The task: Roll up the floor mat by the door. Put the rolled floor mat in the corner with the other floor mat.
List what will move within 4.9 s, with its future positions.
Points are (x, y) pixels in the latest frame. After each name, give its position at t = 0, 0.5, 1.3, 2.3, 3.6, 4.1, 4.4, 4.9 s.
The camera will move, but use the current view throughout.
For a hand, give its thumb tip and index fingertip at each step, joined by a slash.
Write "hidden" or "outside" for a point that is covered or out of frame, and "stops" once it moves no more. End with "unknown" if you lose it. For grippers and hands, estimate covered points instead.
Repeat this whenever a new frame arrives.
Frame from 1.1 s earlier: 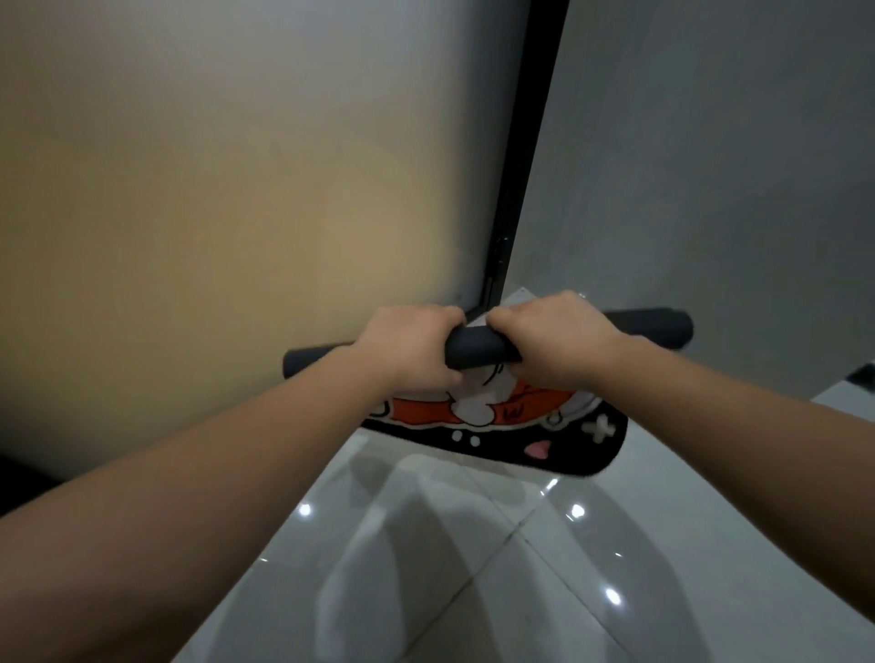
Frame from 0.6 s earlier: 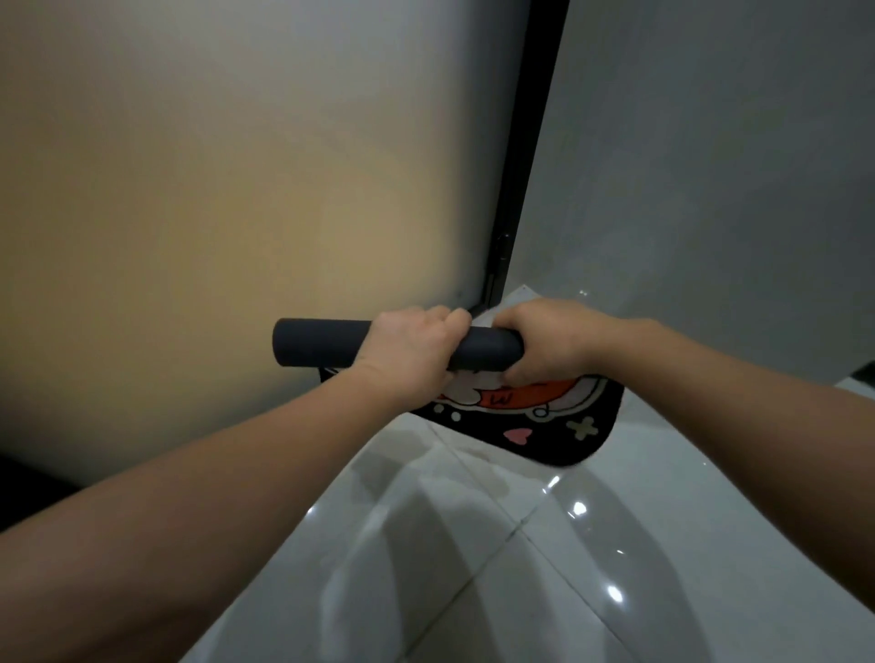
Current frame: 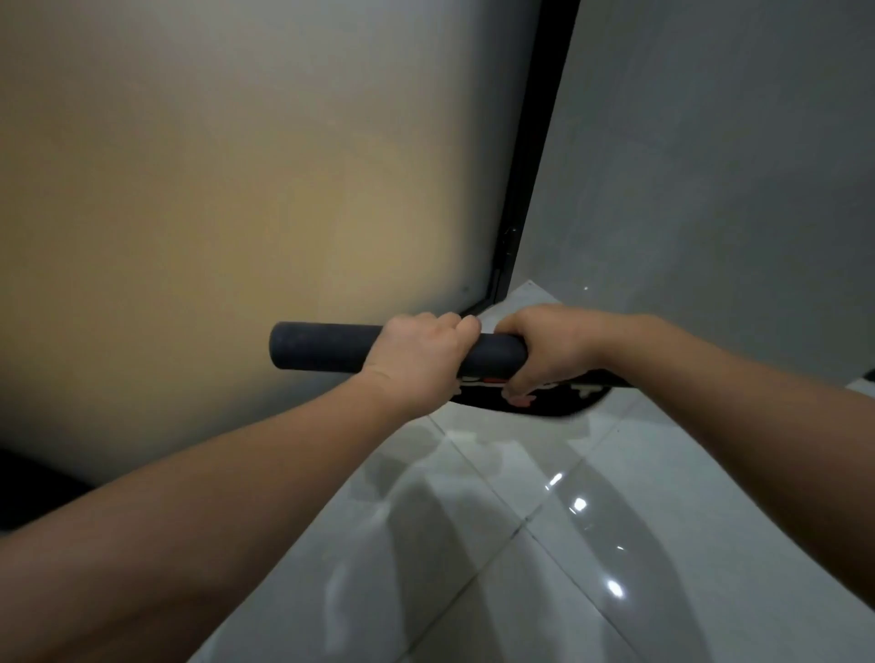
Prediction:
dark floor mat with cartoon print: (481, 358) (475, 363) (473, 361) (321, 439) outside outside outside outside
left hand: (464, 363)/(470, 326) (465, 374)/(460, 342) (462, 366)/(461, 335) (311, 472)/(302, 437) outside outside outside outside
right hand: (502, 394)/(496, 362) (500, 381)/(491, 346) (502, 388)/(489, 346) (380, 440)/(368, 409) outside outside outside outside

